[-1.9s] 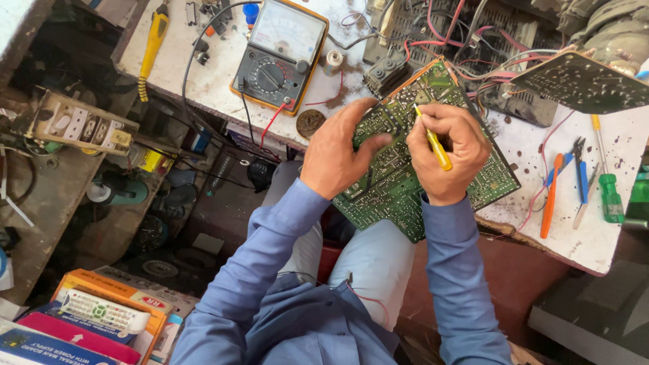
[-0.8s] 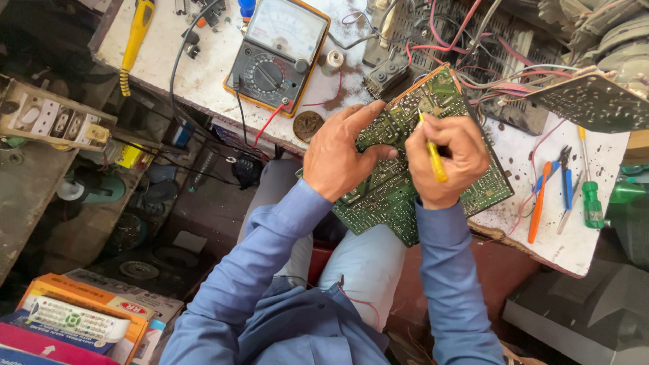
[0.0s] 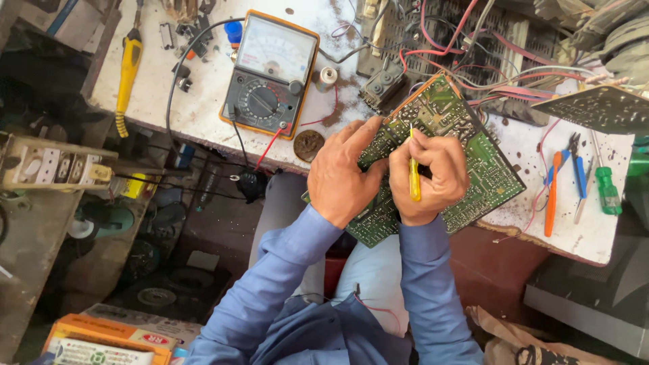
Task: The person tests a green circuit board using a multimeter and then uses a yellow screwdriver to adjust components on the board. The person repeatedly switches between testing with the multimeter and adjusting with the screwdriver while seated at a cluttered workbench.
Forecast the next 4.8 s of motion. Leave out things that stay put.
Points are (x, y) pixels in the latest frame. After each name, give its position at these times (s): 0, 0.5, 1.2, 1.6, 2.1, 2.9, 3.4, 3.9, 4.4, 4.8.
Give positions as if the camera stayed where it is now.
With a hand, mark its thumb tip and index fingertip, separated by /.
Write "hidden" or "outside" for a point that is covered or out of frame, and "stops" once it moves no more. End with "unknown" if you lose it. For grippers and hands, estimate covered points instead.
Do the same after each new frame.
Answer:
small yellow screwdriver: (414, 171) (414, 173) (422, 169) (426, 169) (425, 168) (435, 176) (432, 177) (433, 177) (427, 183) (432, 176)
large green circuit board: (420, 166) (423, 168) (426, 170) (428, 171) (426, 170) (429, 173) (432, 176) stops
left hand: (383, 162)/(376, 115) (384, 164)/(378, 117) (387, 164)/(380, 118) (390, 164)/(379, 118) (389, 164)/(378, 119) (400, 167)/(378, 120) stops
right hand: (408, 136)/(413, 146) (411, 139)/(416, 149) (415, 140)/(423, 148) (416, 138)/(425, 150) (415, 139)/(424, 153) (419, 148)/(428, 155) (420, 147)/(430, 155) (420, 148)/(431, 158) (417, 150)/(428, 161) (420, 147)/(432, 156)

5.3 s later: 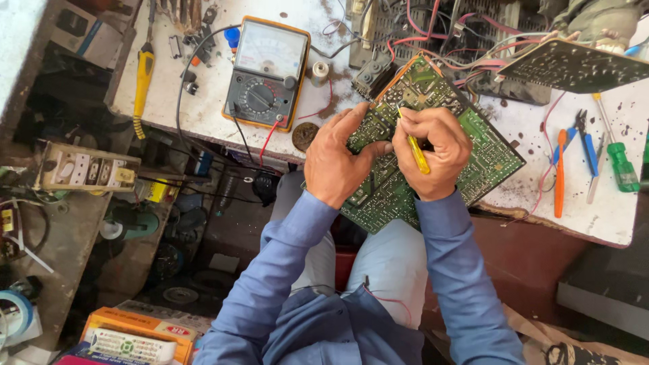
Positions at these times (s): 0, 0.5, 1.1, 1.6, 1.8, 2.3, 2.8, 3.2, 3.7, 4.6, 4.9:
small yellow screwdriver: (415, 147) (415, 148) (415, 151) (411, 148) (408, 147) (410, 148) (414, 140) (412, 146) (415, 141) (628, 224) (562, 185)
orange toothbrush: (560, 173) (560, 173) (560, 173) (560, 173) (560, 173) (560, 173) (560, 173) (560, 173) (560, 173) (560, 173) (549, 159)
right hand: (401, 122)/(410, 127) (399, 123)/(409, 129) (399, 123)/(409, 130) (400, 117)/(411, 127) (401, 116)/(409, 125) (399, 114)/(409, 126) (401, 115)/(411, 127) (399, 116)/(408, 125) (401, 116)/(410, 125) (612, 202)/(613, 191) (546, 183)/(551, 183)

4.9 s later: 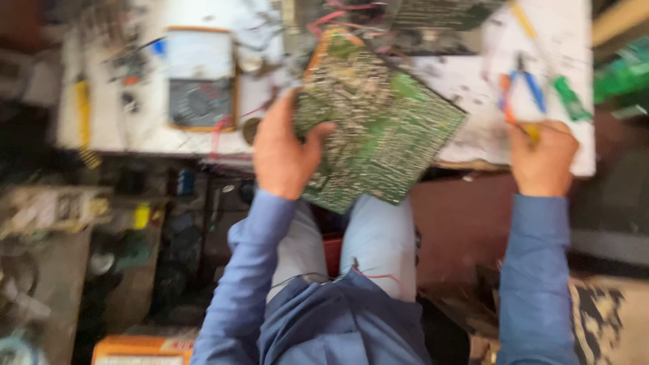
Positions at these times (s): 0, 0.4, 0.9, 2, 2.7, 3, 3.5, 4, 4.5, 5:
small yellow screwdriver: (530, 131) (431, 166) (385, 138) (431, 108) (515, 145) (401, 194) (397, 189) (392, 177) (368, 113) (360, 106)
orange toothbrush: (508, 106) (391, 140) (355, 111) (409, 70) (488, 109) (376, 191) (348, 211) (301, 207) (239, 202) (259, 189)
left hand: (331, 124)/(289, 88) (333, 125)/(293, 90) (331, 124)/(291, 89) (333, 125)/(295, 91) (330, 125)/(283, 89) (364, 174)/(359, 144) (377, 221)/(367, 205) (321, 201)/(313, 212) (268, 191)/(242, 179) (280, 182)/(261, 152)
right hand: (514, 132)/(519, 131) (413, 158)/(412, 142) (364, 121)/(380, 116) (404, 99)/(420, 122) (489, 131)/(490, 151) (388, 194)/(380, 208) (444, 164)/(396, 169) (376, 177)/(364, 180) (348, 99)/(355, 96) (336, 92)/(344, 91)

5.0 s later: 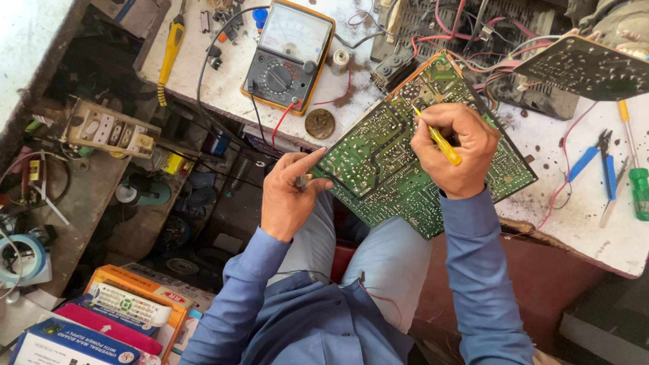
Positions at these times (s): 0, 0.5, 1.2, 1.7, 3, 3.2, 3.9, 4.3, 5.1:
small yellow screwdriver: (439, 139) (442, 137) (430, 133) (430, 134) (438, 126) (440, 127) (430, 126) (435, 129) (437, 125)
right hand: (419, 118)/(429, 119) (419, 117)/(429, 119) (416, 111)/(425, 115) (416, 106)/(425, 119) (420, 101)/(429, 108) (421, 101)/(430, 111) (419, 100)/(429, 110) (419, 97)/(428, 108) (424, 95)/(433, 109)

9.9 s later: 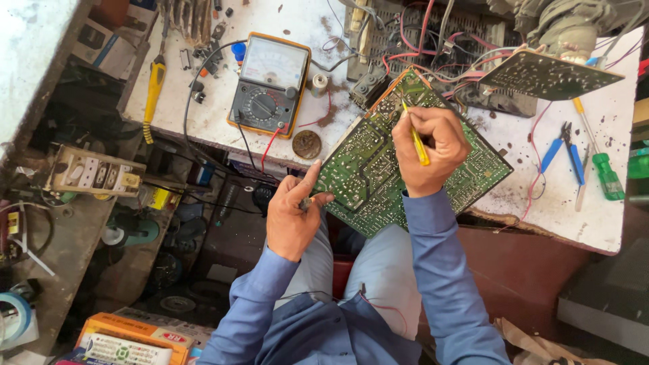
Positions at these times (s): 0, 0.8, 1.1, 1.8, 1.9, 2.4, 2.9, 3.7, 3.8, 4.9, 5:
small yellow screwdriver: (417, 139) (417, 133) (414, 132) (411, 136) (414, 139) (413, 137) (422, 130) (434, 112) (428, 112) (423, 116) (422, 121)
right hand: (406, 111)/(417, 125) (405, 110)/(415, 123) (403, 109)/(414, 119) (396, 112)/(408, 123) (395, 113)/(409, 124) (397, 112)/(410, 123) (404, 104)/(415, 115) (413, 91)/(425, 102) (413, 91)/(424, 103) (410, 91)/(422, 104) (407, 94)/(420, 106)

